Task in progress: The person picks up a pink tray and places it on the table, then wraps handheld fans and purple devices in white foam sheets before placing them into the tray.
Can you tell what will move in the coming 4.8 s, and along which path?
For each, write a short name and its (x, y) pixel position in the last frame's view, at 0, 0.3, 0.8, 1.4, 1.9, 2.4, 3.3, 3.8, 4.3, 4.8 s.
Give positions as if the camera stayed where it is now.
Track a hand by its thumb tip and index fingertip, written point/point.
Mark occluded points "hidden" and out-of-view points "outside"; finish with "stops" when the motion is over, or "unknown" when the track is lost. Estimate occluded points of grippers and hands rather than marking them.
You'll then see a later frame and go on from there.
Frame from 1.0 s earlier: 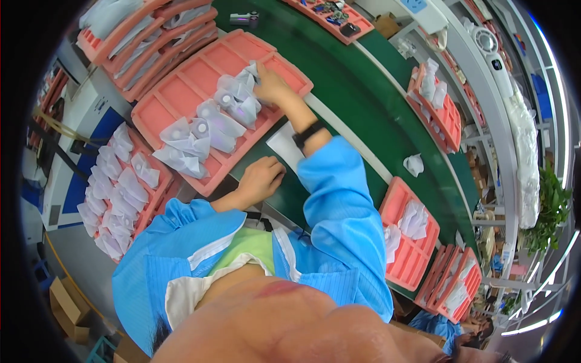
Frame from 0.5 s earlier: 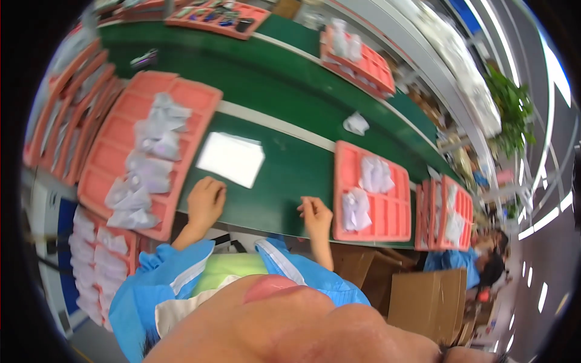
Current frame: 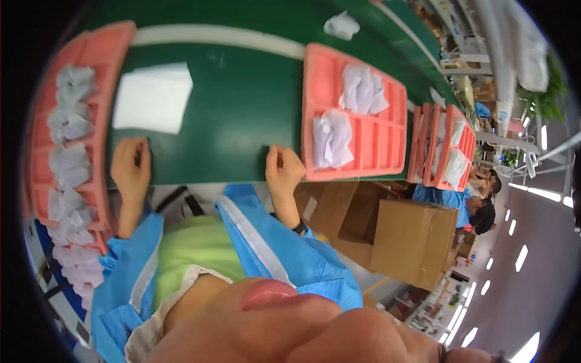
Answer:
dark gray-purple handheld fan: hidden hidden hidden hidden hidden hidden (124, 2) (154, 45) (144, 57) (143, 123)
mint green handheld fan: hidden hidden hidden hidden hidden hidden outside (163, 31) (126, 43) (126, 43)
white foam wrapping sheet: (152, 100) (152, 100) (152, 100) (152, 100) (152, 100) (152, 100) (152, 100) (152, 100) (154, 99) (129, 80)
left hand: (141, 146)/(140, 143) (139, 148)/(139, 144) (140, 155)/(142, 149) (145, 147)/(146, 142) (185, 109)/(179, 104) (190, 107)/(185, 104) (187, 102)/(183, 95) (187, 100)/(178, 100) (164, 95)/(161, 95) (144, 103)/(141, 98)
right hand: (269, 146)/(271, 151) (285, 150)/(283, 160) (277, 158)/(276, 163) (274, 148)/(275, 156) (218, 81)/(220, 86) unknown

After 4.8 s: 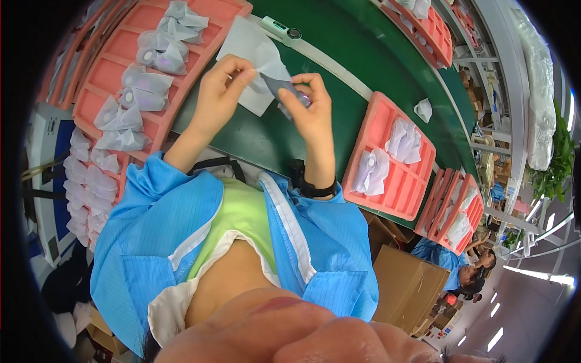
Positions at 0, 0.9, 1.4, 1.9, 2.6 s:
dark gray-purple handheld fan: (284, 93) (244, 97) (228, 6) (203, 3) (207, 6)
mint green handheld fan: (281, 29) (281, 29) (281, 29) (281, 29) (297, 94)
white foam wrapping sheet: (252, 53) (251, 102) (237, 7) (201, 3) (205, 6)
left hand: (252, 78)/(251, 73) (249, 88)/(246, 74) (249, 75)/(246, 66) (260, 92)/(255, 84) (258, 90)/(256, 83)
right hand: (285, 87)/(289, 80) (270, 92)/(257, 67) (241, 27)/outside (220, 13)/outside (293, 86)/(291, 78)

